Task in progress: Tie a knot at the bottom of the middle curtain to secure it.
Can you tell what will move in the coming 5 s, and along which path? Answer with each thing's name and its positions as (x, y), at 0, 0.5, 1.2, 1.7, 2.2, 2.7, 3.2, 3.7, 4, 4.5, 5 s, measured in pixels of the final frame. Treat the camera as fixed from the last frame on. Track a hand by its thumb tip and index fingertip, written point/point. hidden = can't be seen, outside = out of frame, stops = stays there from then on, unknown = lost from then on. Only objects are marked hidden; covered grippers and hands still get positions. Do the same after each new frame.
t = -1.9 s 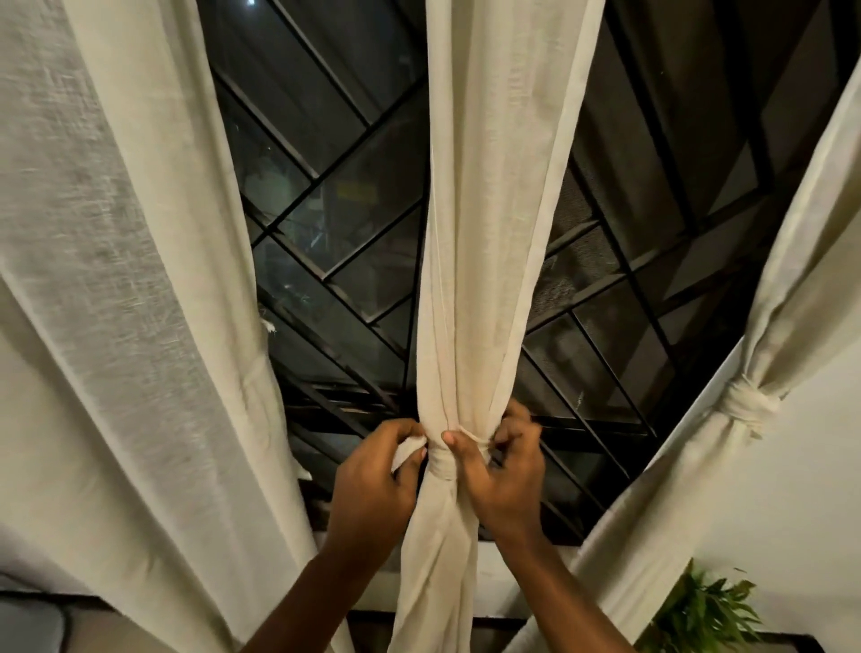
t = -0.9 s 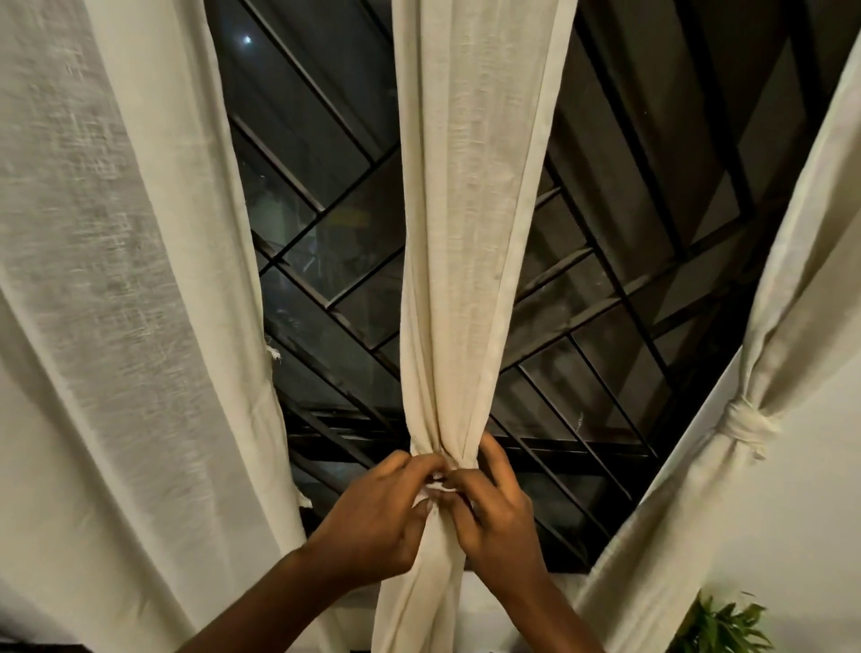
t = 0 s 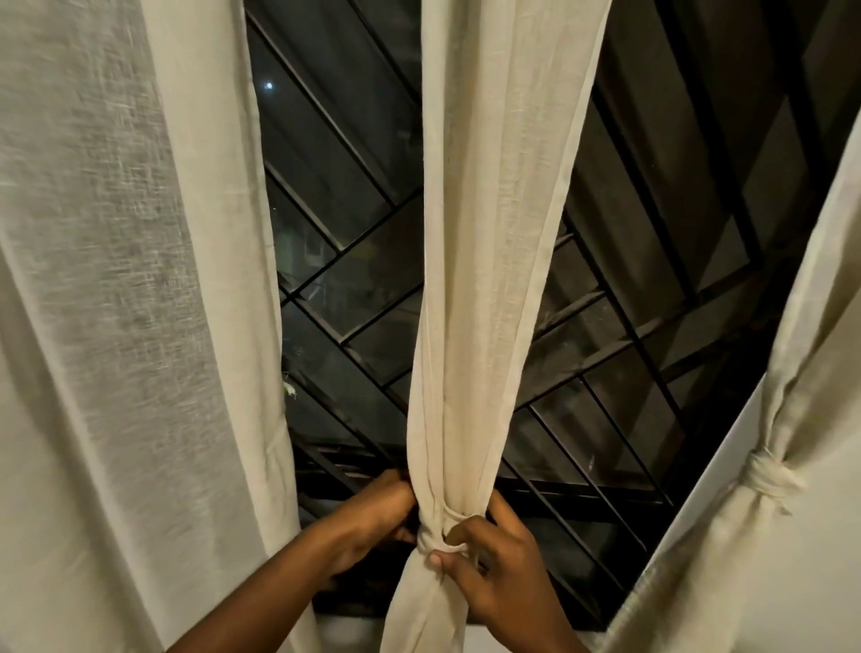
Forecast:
cream curtain: (471, 350) (473, 336) hidden hidden hidden (450, 409) (443, 418) (415, 434) (422, 441) (396, 464) (413, 508)
cream fabric tie strip: (441, 536) (439, 547) hidden hidden hidden (418, 540) (413, 520) (377, 507) stops
left hand: (439, 481)/(462, 483) (415, 489)/(426, 476) unknown

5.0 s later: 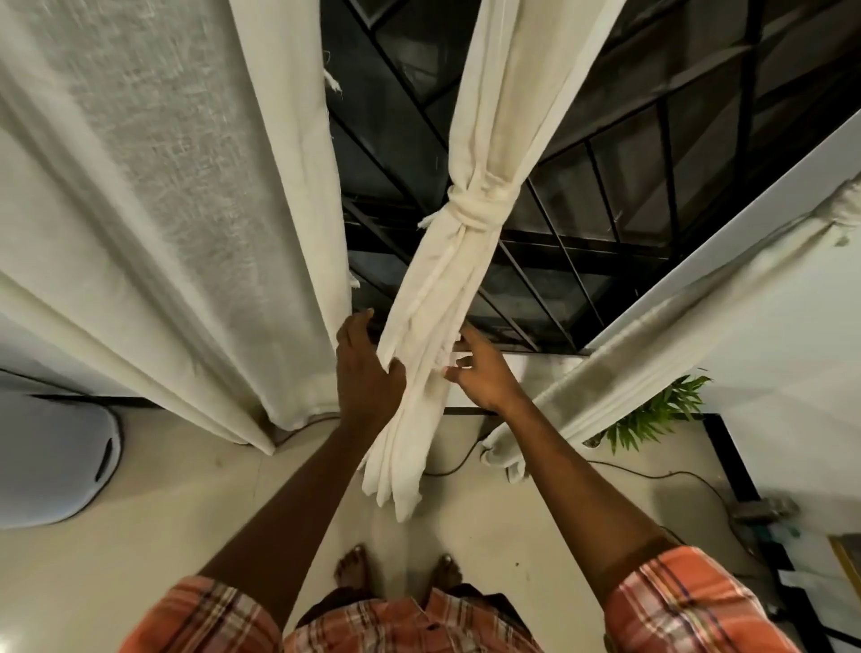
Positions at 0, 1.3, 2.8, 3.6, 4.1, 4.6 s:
cream curtain: (464, 242) (446, 246) (467, 339) (467, 348) (465, 343) (459, 360)
left hand: (396, 359)/(365, 312) (442, 332)/(441, 322) (462, 369)/(454, 359) (474, 378)/(451, 361) (449, 372)/(436, 371) (459, 399)/(472, 385)
right hand: (441, 369)/(447, 329) (448, 304)/(451, 298) (487, 359)/(492, 349) (487, 383)/(489, 369) (490, 371)/(487, 365) (475, 395)/(462, 388)

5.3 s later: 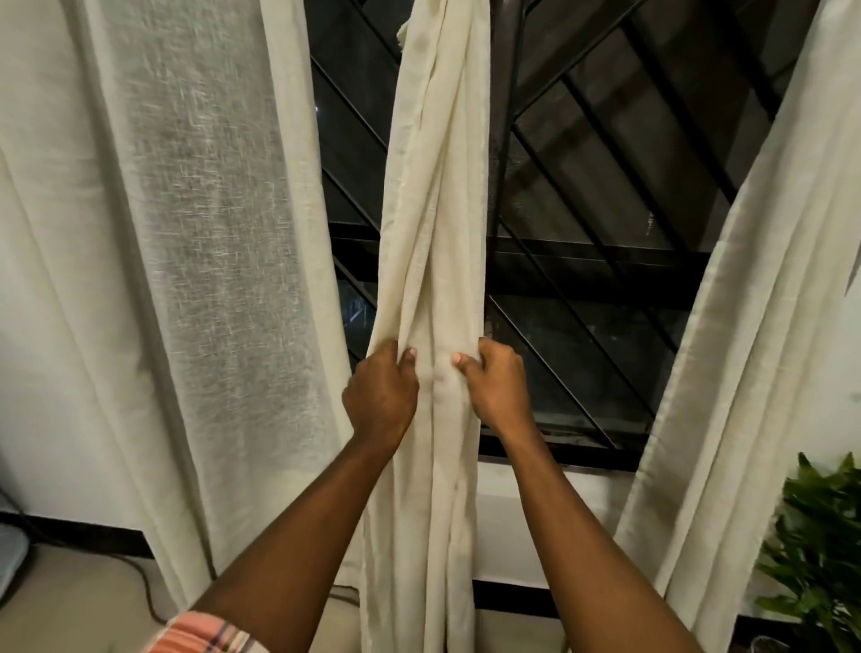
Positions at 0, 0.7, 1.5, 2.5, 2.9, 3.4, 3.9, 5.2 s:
cream curtain: (433, 283) (452, 283) (467, 299) (479, 320) (444, 293) (463, 240) (485, 276) (456, 334)
left hand: (409, 346)/(399, 361) (464, 388)/(463, 397) (481, 405)/(448, 365) (379, 389)/(381, 387) (494, 459)/(459, 423) (459, 449)/(441, 420) (465, 460)/(466, 436) (429, 556)/(425, 555)
right hand: (457, 350)/(460, 355) (484, 347)/(484, 357) (477, 364)/(473, 362) (541, 359)/(552, 374) (442, 376)/(444, 379) (479, 313)/(484, 274) (430, 124)/(449, 82) (391, 504)/(406, 511)

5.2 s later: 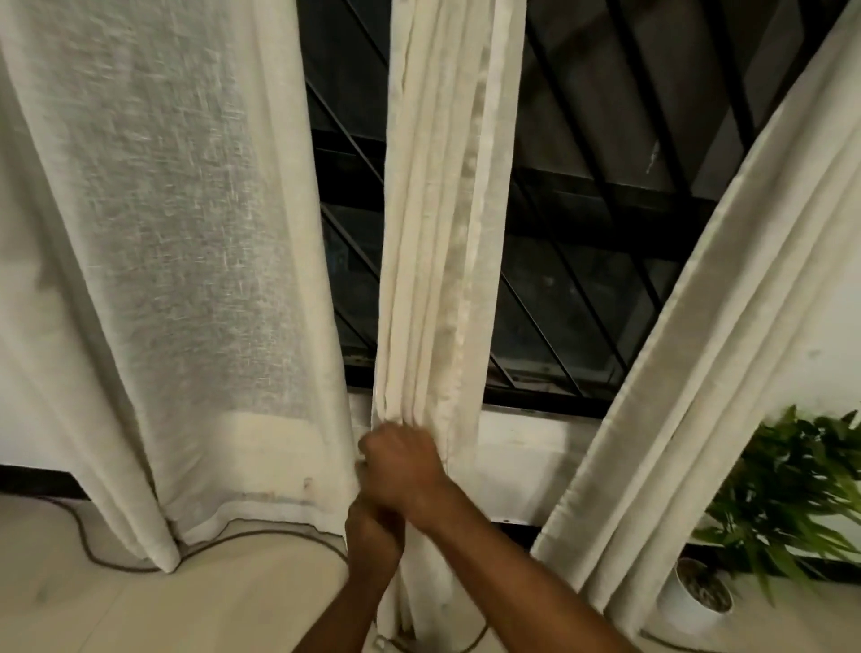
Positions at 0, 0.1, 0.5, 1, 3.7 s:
cream curtain: (437, 269) (442, 256) (441, 315) (439, 315) (406, 402)
left hand: (396, 501)/(392, 499) (398, 491)/(397, 489) (422, 505)/(424, 506) (392, 522)/(397, 523) (418, 485)/(394, 485)
right hand: (359, 451)/(375, 459) (383, 329)/(386, 321) (412, 189)/(419, 179) (370, 488)/(377, 497) (393, 547)/(392, 540)

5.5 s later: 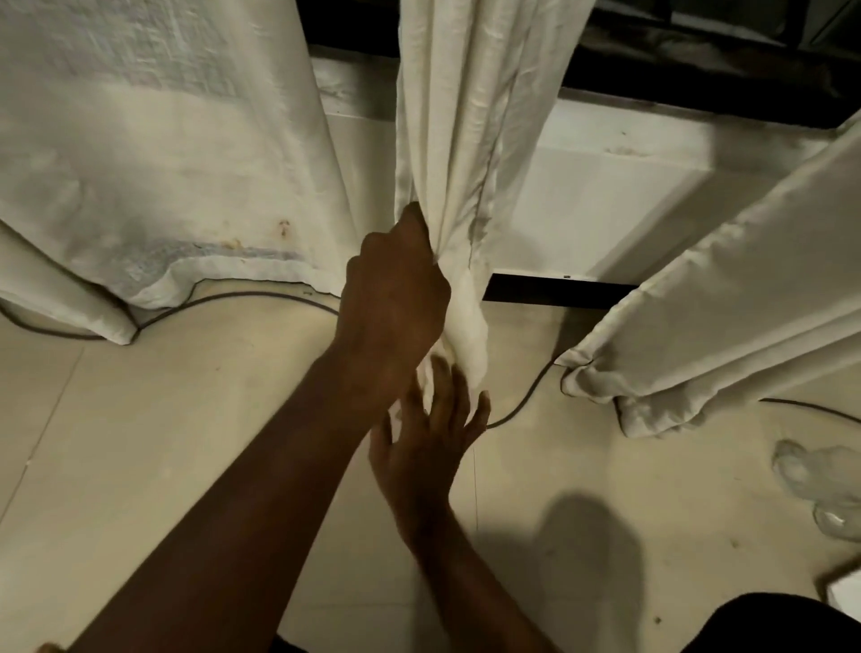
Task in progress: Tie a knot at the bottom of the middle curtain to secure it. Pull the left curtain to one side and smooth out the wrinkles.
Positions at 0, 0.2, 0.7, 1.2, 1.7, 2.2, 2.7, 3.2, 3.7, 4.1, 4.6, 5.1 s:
cream curtain: (464, 135) (481, 126) (493, 149) (500, 167) (475, 152) hidden hidden hidden hidden hidden hidden hidden
left hand: (433, 241)/(430, 229) (435, 251)/(428, 235) (434, 271)/(427, 259) (474, 318)/(457, 287) (446, 266)/(440, 266) (411, 497)/(378, 438) unknown
right hand: (384, 403)/(407, 364) (386, 372)/(399, 344) (364, 361)/(383, 315) (388, 429)/(386, 410) (374, 529)/(397, 472) (471, 522)/(473, 476) unknown

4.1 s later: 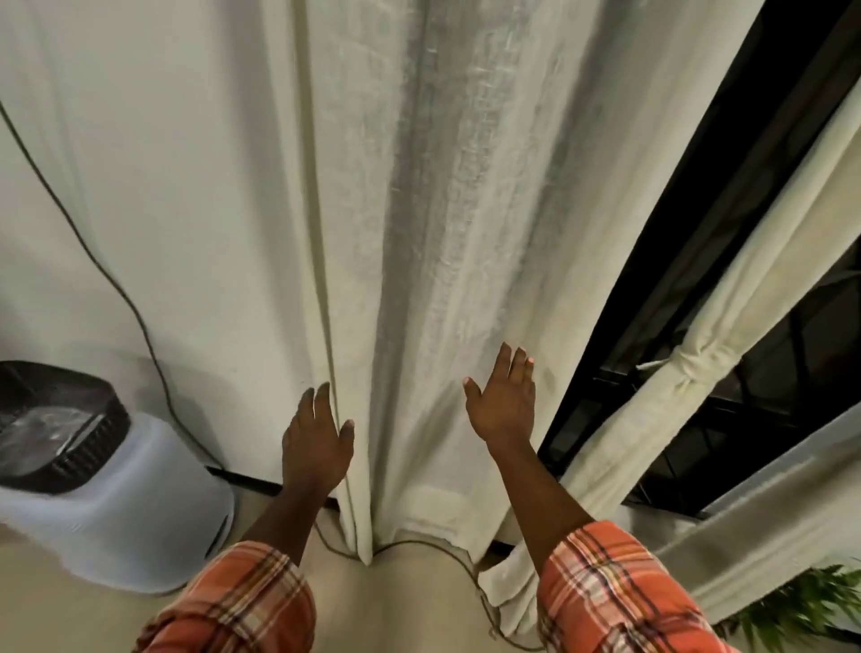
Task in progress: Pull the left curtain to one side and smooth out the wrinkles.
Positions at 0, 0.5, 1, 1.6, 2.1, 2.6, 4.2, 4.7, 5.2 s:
sheer cream curtain: (464, 256) (464, 256) (464, 256) (464, 256) outside outside hidden outside outside
left hand: (348, 421)/(321, 387) (364, 233)/(308, 190) (363, 21)/outside outside outside outside unknown
right hand: (471, 374)/(512, 344) (506, 249)/(577, 238) (537, 26)/outside outside outside outside unknown

